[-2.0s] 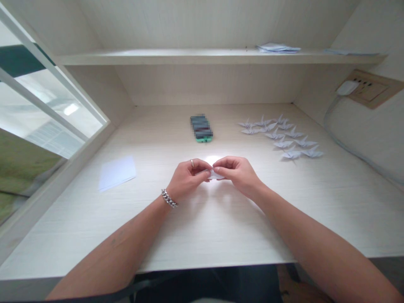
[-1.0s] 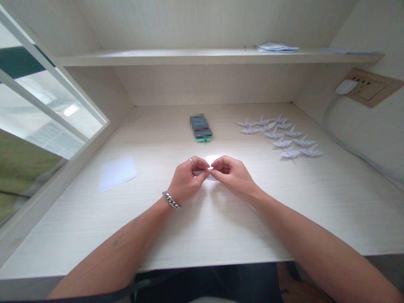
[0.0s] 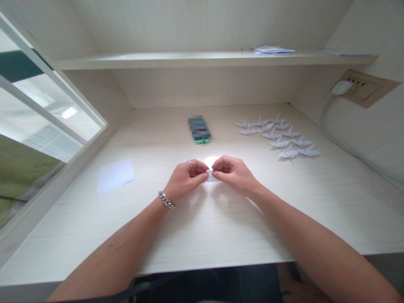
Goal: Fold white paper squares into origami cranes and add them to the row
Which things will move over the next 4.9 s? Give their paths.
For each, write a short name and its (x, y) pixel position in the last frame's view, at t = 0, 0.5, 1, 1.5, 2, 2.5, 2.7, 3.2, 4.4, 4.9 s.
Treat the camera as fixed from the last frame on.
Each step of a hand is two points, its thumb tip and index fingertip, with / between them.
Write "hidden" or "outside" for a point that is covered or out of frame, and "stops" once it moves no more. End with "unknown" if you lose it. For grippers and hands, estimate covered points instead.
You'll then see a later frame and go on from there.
right hand: (213, 175)/(213, 172) (218, 174)/(216, 166) (216, 169)/(215, 165) (217, 164)/(217, 163) (213, 169)/(213, 170) (211, 172)/(211, 173) (211, 174)/(211, 173) (211, 172)/(210, 173) (212, 173)/(211, 175) (212, 174)/(210, 177)

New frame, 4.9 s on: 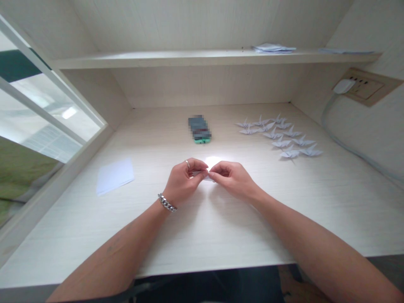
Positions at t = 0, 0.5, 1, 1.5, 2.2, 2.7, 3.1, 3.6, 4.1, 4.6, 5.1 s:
partly folded white paper: (208, 175) (209, 173) (211, 181) (215, 163) (211, 170) (208, 167) stops
left hand: (209, 174)/(207, 169) (205, 169)/(198, 166) (208, 180)/(209, 184) (198, 170)/(198, 170) (210, 172)/(208, 177) (209, 169)/(207, 172) (209, 171)/(209, 174) (208, 170)/(205, 168) (207, 169)/(204, 167) (208, 169)/(203, 167) (208, 170)/(205, 170)
right hand: (212, 175)/(210, 178) (218, 169)/(216, 173) (216, 178)/(214, 181) (221, 162)/(222, 165) (212, 169)/(212, 173) (213, 168)/(212, 168) (212, 171)/(210, 172) stops

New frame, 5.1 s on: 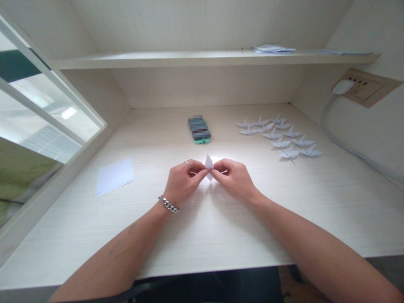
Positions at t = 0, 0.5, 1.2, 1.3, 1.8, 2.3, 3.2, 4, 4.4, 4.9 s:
partly folded white paper: (210, 167) (209, 166) (216, 159) (215, 159) (211, 162) (209, 166) (210, 175) (211, 181) stops
left hand: (208, 171)/(205, 170) (207, 172)/(208, 173) (213, 175)/(219, 170) (213, 173)/(215, 170) (210, 169)/(210, 166) (209, 167)/(207, 167) (213, 170)/(210, 175) (215, 174)/(214, 179) (215, 178)/(215, 182) (215, 180)/(214, 185)
right hand: (213, 172)/(211, 172) (212, 170)/(209, 173) (214, 162)/(215, 162) (215, 161)/(216, 163) (211, 165)/(212, 164) (209, 167)/(210, 166) (208, 167)/(210, 169) (209, 170)/(213, 173) (210, 171)/(212, 171) (215, 161)/(214, 170)

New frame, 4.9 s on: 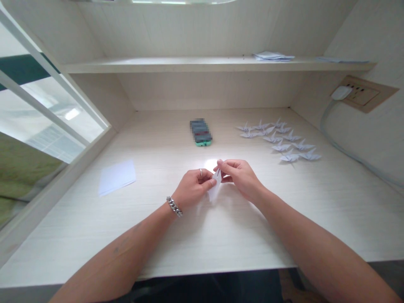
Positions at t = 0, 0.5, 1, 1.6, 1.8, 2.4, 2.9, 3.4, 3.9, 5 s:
partly folded white paper: (215, 183) (210, 173) (204, 166) (205, 170) (204, 171) (205, 170) (207, 165) (210, 167) (211, 171) (212, 172)
left hand: (217, 182)/(215, 186) (210, 173)/(206, 169) (212, 168)/(204, 157) (210, 162)/(214, 170) (205, 157)/(209, 167) (205, 160)/(207, 169) (211, 166)/(209, 163) (213, 171)/(204, 165) (213, 174)/(209, 170) (213, 176)/(211, 173)
right hand: (217, 162)/(215, 172) (213, 173)/(215, 170) (210, 166)/(209, 173) (206, 170)/(210, 180) (206, 171)/(209, 180) (207, 170)/(209, 179) (211, 167)/(209, 173) (212, 169)/(215, 167) (212, 173)/(214, 169) (211, 175)/(215, 172)

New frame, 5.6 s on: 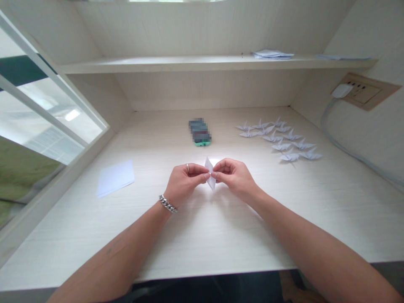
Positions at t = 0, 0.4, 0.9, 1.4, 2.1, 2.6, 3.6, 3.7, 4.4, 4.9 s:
partly folded white paper: (210, 173) (210, 173) (210, 174) (211, 171) (211, 171) (206, 164) (210, 180) stops
right hand: (210, 174)/(214, 172) (211, 176)/(214, 173) (211, 173)/(215, 167) (211, 172)/(215, 165) (213, 170)/(216, 166) (207, 170)/(205, 169) (211, 175)/(211, 172) (212, 175)/(211, 172) (212, 172)/(211, 167) (211, 173)/(209, 176)

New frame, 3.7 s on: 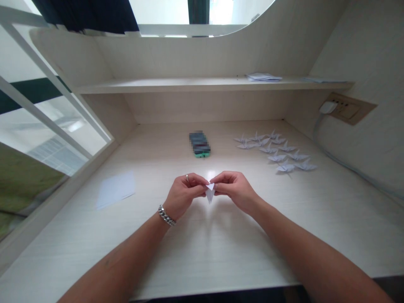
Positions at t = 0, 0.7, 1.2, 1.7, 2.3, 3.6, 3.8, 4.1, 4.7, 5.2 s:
partly folded white paper: (210, 191) (210, 188) (209, 189) (208, 190) (208, 186) (206, 174) stops
left hand: (209, 188)/(208, 185) (211, 184)/(210, 186) (210, 184)/(208, 186) (210, 182)/(207, 186) (209, 180)/(206, 183) (209, 178)/(208, 180) (209, 180)/(207, 179) stops

